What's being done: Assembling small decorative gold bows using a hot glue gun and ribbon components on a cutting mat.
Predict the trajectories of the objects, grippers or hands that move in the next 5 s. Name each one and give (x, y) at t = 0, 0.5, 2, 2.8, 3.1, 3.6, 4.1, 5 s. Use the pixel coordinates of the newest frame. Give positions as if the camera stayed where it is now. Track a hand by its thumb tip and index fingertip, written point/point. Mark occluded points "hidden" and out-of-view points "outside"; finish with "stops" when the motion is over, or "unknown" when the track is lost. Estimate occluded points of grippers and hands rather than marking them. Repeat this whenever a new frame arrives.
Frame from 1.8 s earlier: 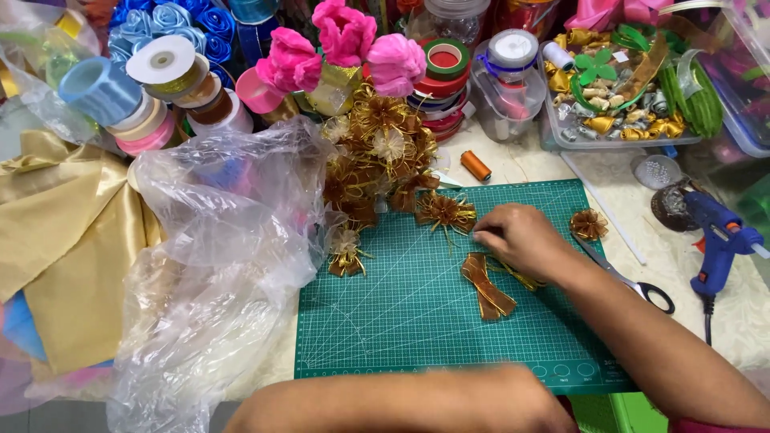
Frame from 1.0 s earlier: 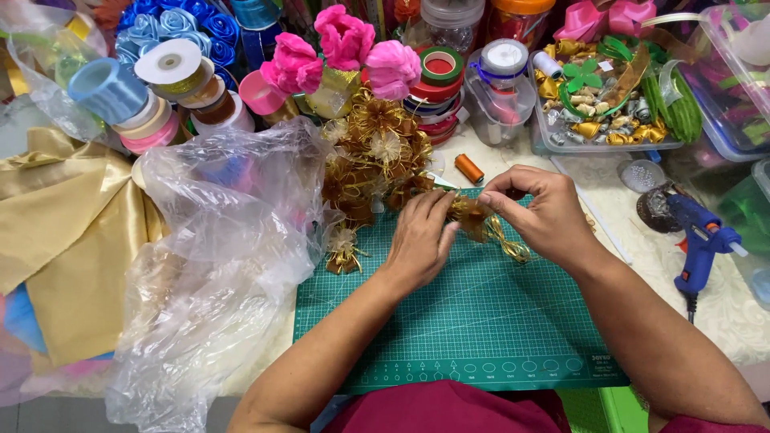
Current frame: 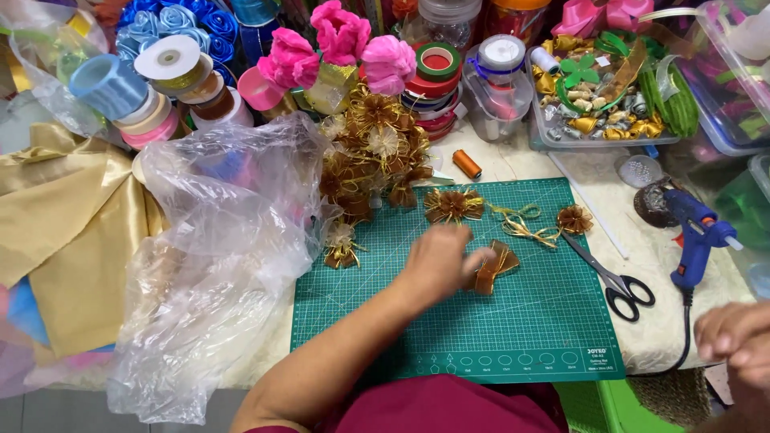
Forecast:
blue hot glue gun: (699, 231) (699, 231) (697, 228) (491, 256) (487, 245) stops
brown organza ribbon bow: (492, 266) (498, 247) (428, 203) (432, 206) (437, 206) stops
left hand: (493, 254)/(467, 248) (494, 262)/(489, 256) (419, 208)/(418, 200) (424, 213)/(422, 201) (430, 214)/(429, 205) stops
right hand: (742, 363)/(735, 364) (574, 312)/(566, 281) (671, 252)/(706, 240) (484, 278)/(493, 257) (481, 264)/(492, 255) (481, 263)/(492, 260) (482, 259)/(493, 267) (482, 270)/(497, 272)

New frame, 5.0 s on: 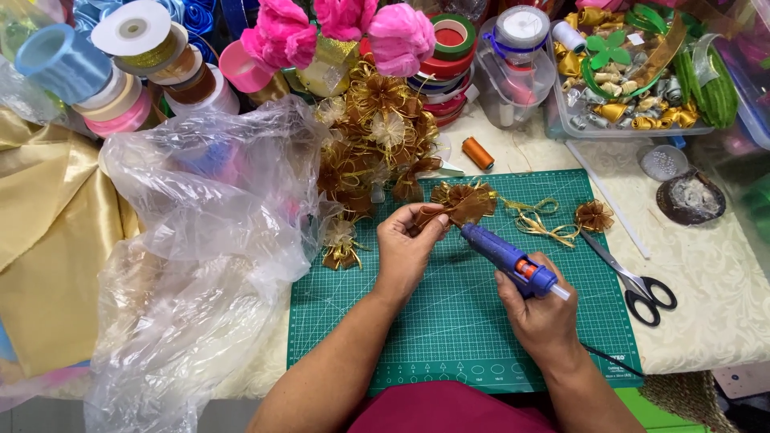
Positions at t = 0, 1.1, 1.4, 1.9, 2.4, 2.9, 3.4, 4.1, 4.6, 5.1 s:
blue hot glue gun: (511, 260) (667, 245) (763, 227) (747, 232) stops
brown organza ribbon bow: (454, 212) (449, 210) (451, 209) (429, 195) (443, 213) (464, 275) stops
thin pale gold satin ribbon bow: (547, 230) (547, 230) (547, 230) (547, 230) (545, 235) (527, 227) (449, 222) (456, 230) (458, 229) (446, 217)
left hand: (446, 218)/(444, 208) (438, 214)/(437, 204) (436, 212)/(433, 202) (415, 201)/(412, 190) (423, 213)/(422, 194) (460, 245)/(430, 214) (453, 218)/(455, 219) (459, 224)/(458, 229) (459, 223)/(459, 229) (439, 207)/(440, 213)
right hand: (499, 277)/(515, 279) (636, 251)/(640, 265) (724, 226)/(734, 233) (725, 268)/(741, 278) (553, 250)/(556, 239) (546, 246)/(546, 239) (463, 233)/(462, 225) (488, 208)/(480, 210) (474, 205)/(466, 210) (487, 240)/(482, 217)

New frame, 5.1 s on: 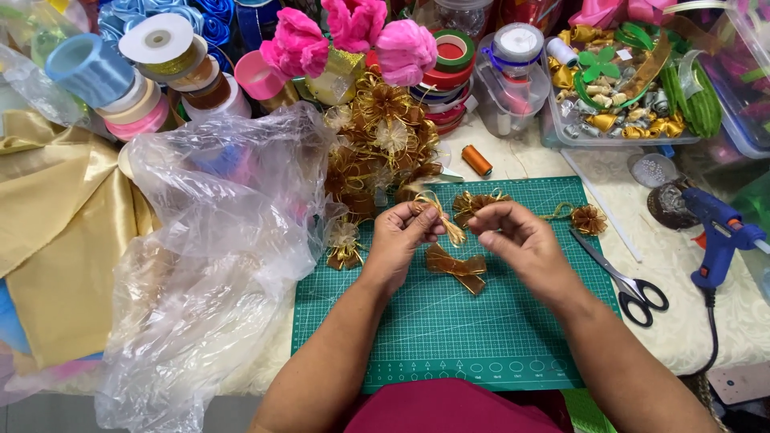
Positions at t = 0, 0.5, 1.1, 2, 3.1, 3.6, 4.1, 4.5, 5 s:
thin pale gold satin ribbon bow: (442, 218) (450, 222) (452, 223) (471, 239) (462, 219) (460, 222) (463, 219) (464, 216) (454, 220)
left hand: (435, 208)/(437, 214) (446, 218)/(441, 206) (448, 220)/(435, 223) (471, 262)/(463, 237) (463, 246)/(451, 200) (460, 242)/(450, 197) (463, 244)/(455, 200) (462, 240)/(452, 201) (448, 227)/(442, 193)
right hand: (481, 239)/(476, 217) (473, 240)/(471, 234) (484, 228)/(480, 225) (497, 232)/(493, 224) (465, 241)/(464, 240) (492, 229)/(484, 229) (473, 228)/(469, 223) (471, 226)/(470, 226) (475, 235)/(476, 231)

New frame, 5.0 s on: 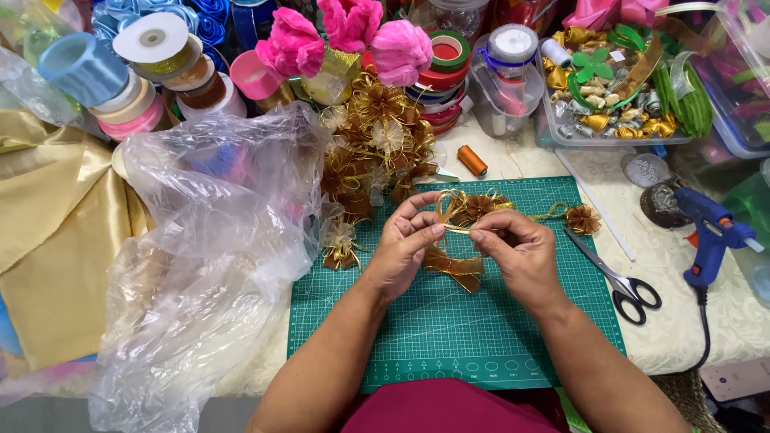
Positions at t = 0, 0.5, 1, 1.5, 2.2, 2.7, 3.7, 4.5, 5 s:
brown organza ribbon bow: (455, 267) (455, 267) (455, 267) (455, 267) (455, 267) (453, 262) (454, 241) (453, 242) (448, 237)
thin pale gold satin ribbon bow: (451, 220) (460, 244) (464, 244) (460, 228) (457, 227) (472, 224) (457, 253) (459, 251) (460, 245)
left hand: (445, 227)/(439, 193) (448, 247)/(452, 206) (457, 257)/(457, 207) (468, 255)/(459, 218) (455, 233)/(455, 228) (439, 273)/(425, 246) (451, 247)/(434, 246) (454, 249)/(439, 246) (462, 258)/(449, 217)
right hand: (472, 235)/(472, 231) (467, 235)/(452, 221) (455, 253)/(454, 247) (467, 229)/(464, 227) (469, 227)/(464, 224) (484, 230)/(484, 220) (469, 251)/(468, 246) (471, 249)/(472, 245) (467, 245)/(468, 242)

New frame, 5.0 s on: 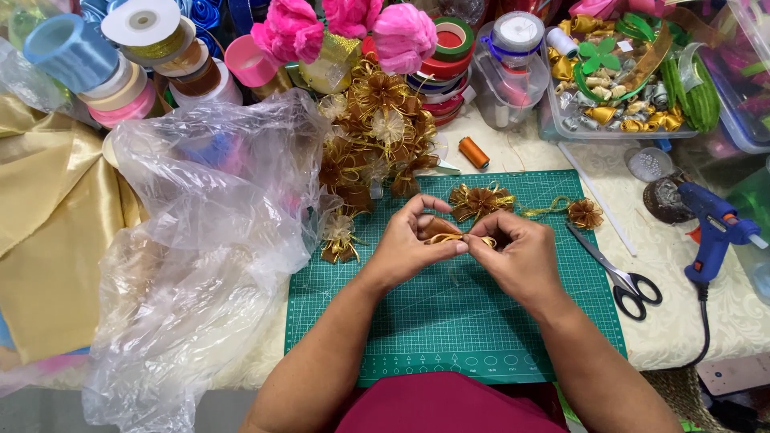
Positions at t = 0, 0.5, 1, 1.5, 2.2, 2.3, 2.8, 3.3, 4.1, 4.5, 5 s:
brown organza ribbon bow: (451, 232) (457, 235) (454, 234) (432, 225) stops
thin pale gold satin ribbon bow: (462, 239) (459, 237) (455, 236) (434, 226) (417, 228) (417, 228) hidden hidden hidden hidden hidden
thin glittery gold ribbon bow: (547, 209) (547, 209) (547, 209) (537, 215) (547, 201) (532, 205) (467, 232) (441, 245) (463, 238) (463, 236) (455, 228)
layered gold bow with brown flower center: (481, 201) (481, 201) (481, 201) (481, 201) (520, 205) (517, 203) (496, 199) (514, 181) (522, 181) stops
left hand: (464, 252)/(451, 211) (455, 244)/(449, 205) (449, 238)/(437, 202) (425, 226)/(417, 197) (442, 214)/(436, 199) (449, 216)/(443, 201) (468, 239)/(456, 200) (440, 258)/(446, 192) (463, 248)/(456, 190) (464, 244)/(455, 186) (455, 231)/(438, 183)
right hand: (469, 240)/(471, 237) (466, 242)/(465, 225) (462, 234)/(470, 214) (544, 215)/(538, 199) (544, 196)/(547, 186) (524, 197)/(530, 195) (468, 225)/(472, 224) (509, 199)/(507, 189) (489, 213)/(480, 212) (479, 215)/(479, 221) (468, 259)/(478, 240)

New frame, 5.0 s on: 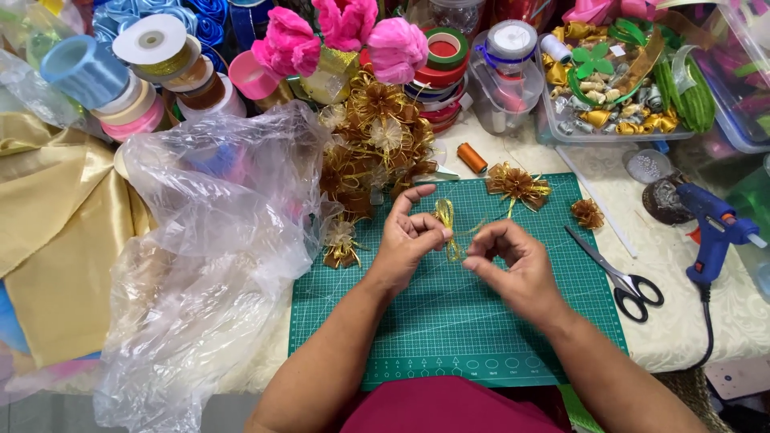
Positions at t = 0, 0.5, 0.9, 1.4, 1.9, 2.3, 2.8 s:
thin glittery gold ribbon bow: (449, 231) (464, 244) (460, 238) (463, 238) (473, 227) (472, 226) (481, 217)
left hand: (451, 234)/(434, 187) (463, 253)/(451, 194) (460, 246)/(443, 190) (460, 246)/(448, 191) (414, 218)/(401, 209) (406, 242)/(399, 227) (415, 232)/(414, 230)
right hand: (464, 262)/(474, 243) (481, 242)/(486, 229) (482, 234)/(479, 215) (466, 237)/(466, 241) (478, 226)/(477, 228) (480, 225)/(477, 226) (489, 219)/(486, 213)

